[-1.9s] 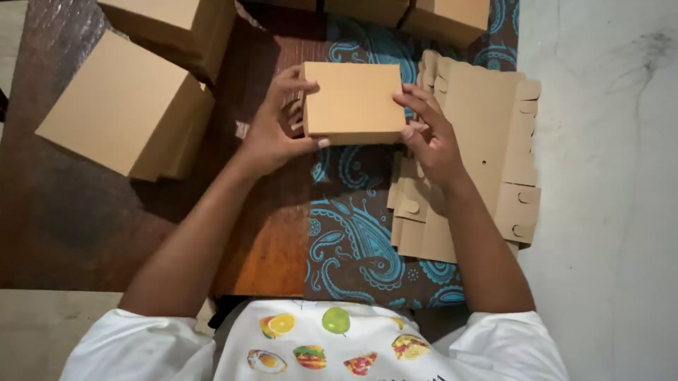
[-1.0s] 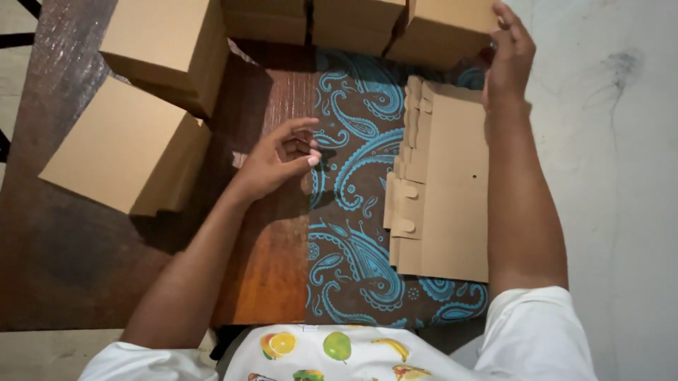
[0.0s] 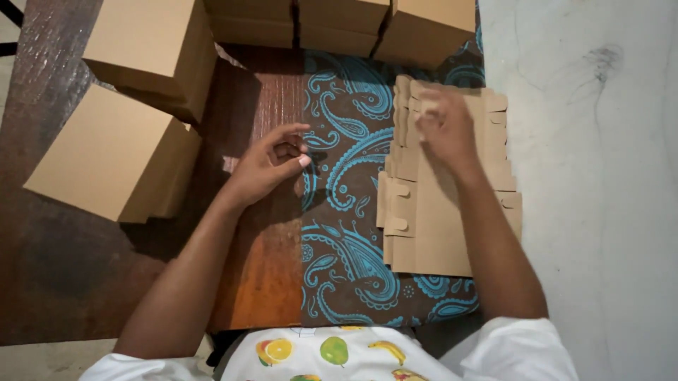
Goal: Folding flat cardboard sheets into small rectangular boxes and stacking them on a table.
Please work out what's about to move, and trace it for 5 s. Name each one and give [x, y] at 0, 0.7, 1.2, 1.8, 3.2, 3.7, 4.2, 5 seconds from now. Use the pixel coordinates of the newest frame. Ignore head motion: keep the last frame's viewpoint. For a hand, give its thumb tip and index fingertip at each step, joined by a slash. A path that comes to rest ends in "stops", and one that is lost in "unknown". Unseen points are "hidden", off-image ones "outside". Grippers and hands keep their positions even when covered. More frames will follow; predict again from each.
flat scalloped cardboard box sheet: [449, 180] [449, 180] [456, 179] [490, 183] [321, 179] [326, 186] stops
left hand: [307, 164]/[306, 124] [307, 163]/[309, 126] [307, 162]/[308, 131] [308, 160]/[314, 142] [281, 146]/[264, 90] [324, 137]/[310, 99] [327, 140]/[309, 80] [321, 141]/[320, 115]
right hand: [417, 119]/[422, 95] [414, 148]/[433, 124] [440, 147]/[440, 130] [518, 151]/[517, 138] [370, 122]/[366, 92] [332, 117]/[335, 79] [329, 118]/[332, 88] [337, 129]/[322, 113]

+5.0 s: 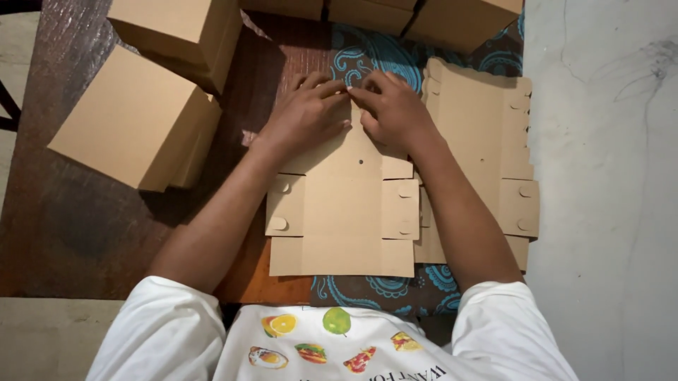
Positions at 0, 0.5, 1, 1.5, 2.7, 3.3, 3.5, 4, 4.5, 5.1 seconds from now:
left hand: [346, 123]/[348, 95] [339, 109]/[340, 101] [320, 92]/[314, 98] [321, 97]/[313, 95] [349, 187]/[359, 145] [371, 201]/[379, 148] [383, 199]/[354, 200] [377, 266]/[355, 261] [332, 160]/[335, 133] [348, 164]/[339, 131]
right hand: [364, 111]/[350, 93] [361, 104]/[349, 93] [405, 100]/[399, 96] [395, 121]/[400, 98] [378, 104]/[382, 60] [413, 118]/[404, 117] [397, 146]/[392, 141] [381, 182]/[378, 176] [366, 187]/[367, 175] [373, 146]/[353, 129]

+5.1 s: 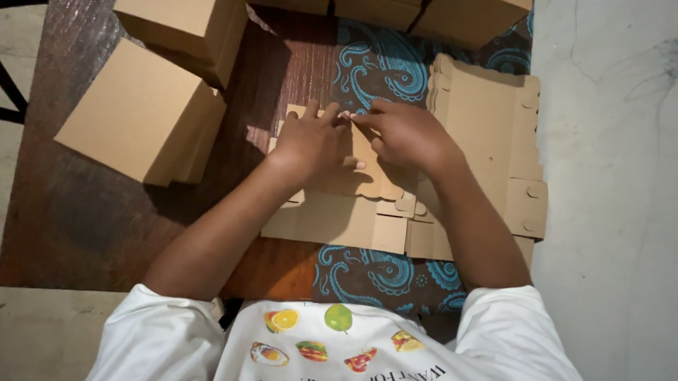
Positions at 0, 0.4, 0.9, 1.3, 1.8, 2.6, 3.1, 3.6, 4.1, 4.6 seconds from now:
flat scalloped cardboard box sheet: [343, 173] [344, 175] [346, 176] [343, 175] [341, 175] [344, 147] [345, 147] [346, 144] [351, 106] [346, 103]
left hand: [351, 162]/[343, 128] [330, 165]/[317, 116] [334, 172]/[311, 121] [332, 165]/[306, 115] [307, 139]/[294, 82] [331, 178]/[335, 143] [324, 161]/[330, 134] [296, 126]/[321, 132] [304, 126]/[270, 71] [328, 145]/[322, 91]
right hand: [377, 143]/[356, 127] [389, 150]/[375, 135] [403, 153]/[402, 142] [379, 203]/[365, 133] [393, 168]/[402, 107] [383, 156]/[385, 128] [361, 237]/[338, 196] [377, 207]/[375, 198] [398, 50]/[395, 41] [364, 86]/[364, 63]

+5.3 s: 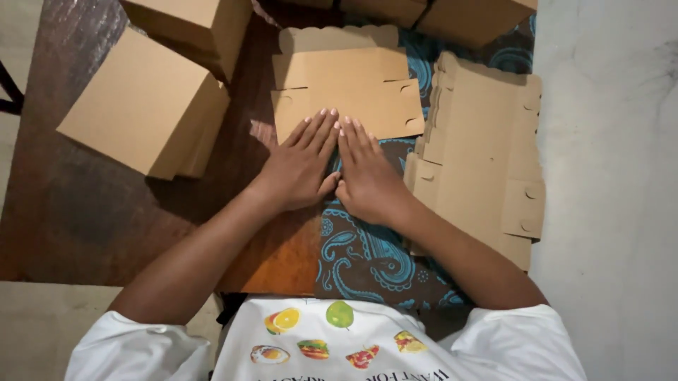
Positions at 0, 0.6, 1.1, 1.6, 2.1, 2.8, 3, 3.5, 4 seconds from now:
flat scalloped cardboard box sheet: [344, 97] [348, 98] [344, 93] [348, 88] [343, 125] [342, 127] [342, 128] [341, 127] [322, 122]
left hand: [338, 178]/[338, 126] [327, 180]/[310, 120] [289, 128]/[312, 98] [301, 129]/[309, 80] [327, 184]/[333, 175] [324, 197]/[330, 173] [325, 201]/[331, 176] [321, 199]/[335, 166] [301, 202]/[312, 168]
right hand: [342, 184]/[340, 132] [361, 174]/[388, 133] [360, 89]/[363, 32] [381, 52]/[392, 48] [374, 193]/[365, 185] [347, 195]/[358, 173] [335, 202]/[355, 173] [346, 205]/[350, 167] [383, 202]/[375, 159]

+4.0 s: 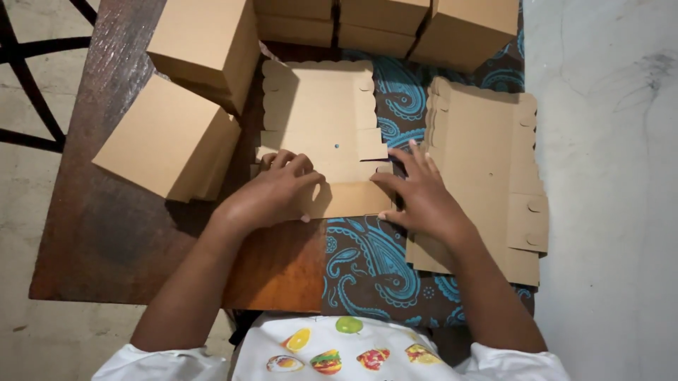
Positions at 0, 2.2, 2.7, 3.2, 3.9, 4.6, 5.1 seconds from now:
flat scalloped cardboard box sheet: [322, 147] [334, 161] stops
left hand: [305, 221]/[315, 189] [409, 95]/[399, 80] [405, 97]/[401, 67] [397, 86]/[392, 72] [365, 72]/[366, 74] [369, 115]/[370, 76] [374, 125]/[369, 86]

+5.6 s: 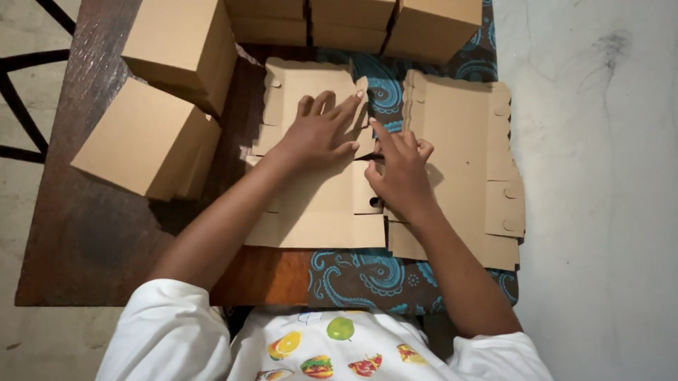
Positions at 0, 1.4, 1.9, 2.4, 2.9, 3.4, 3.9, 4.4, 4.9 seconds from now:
left hand: [355, 148]/[360, 103] [333, 153]/[332, 148] [334, 151]/[330, 152] [332, 154]/[332, 148] [334, 175]/[335, 147] [333, 174]/[337, 146] [333, 175]/[336, 146] [333, 176]/[336, 147] [329, 201]/[345, 131]
right hand: [375, 167]/[372, 122] [349, 176]/[348, 140] [369, 168]/[359, 151] [367, 181]/[354, 157] [343, 196]/[338, 183] [349, 170]/[344, 163] [348, 184]/[346, 171] [348, 209]/[347, 190] [362, 223]/[364, 205]

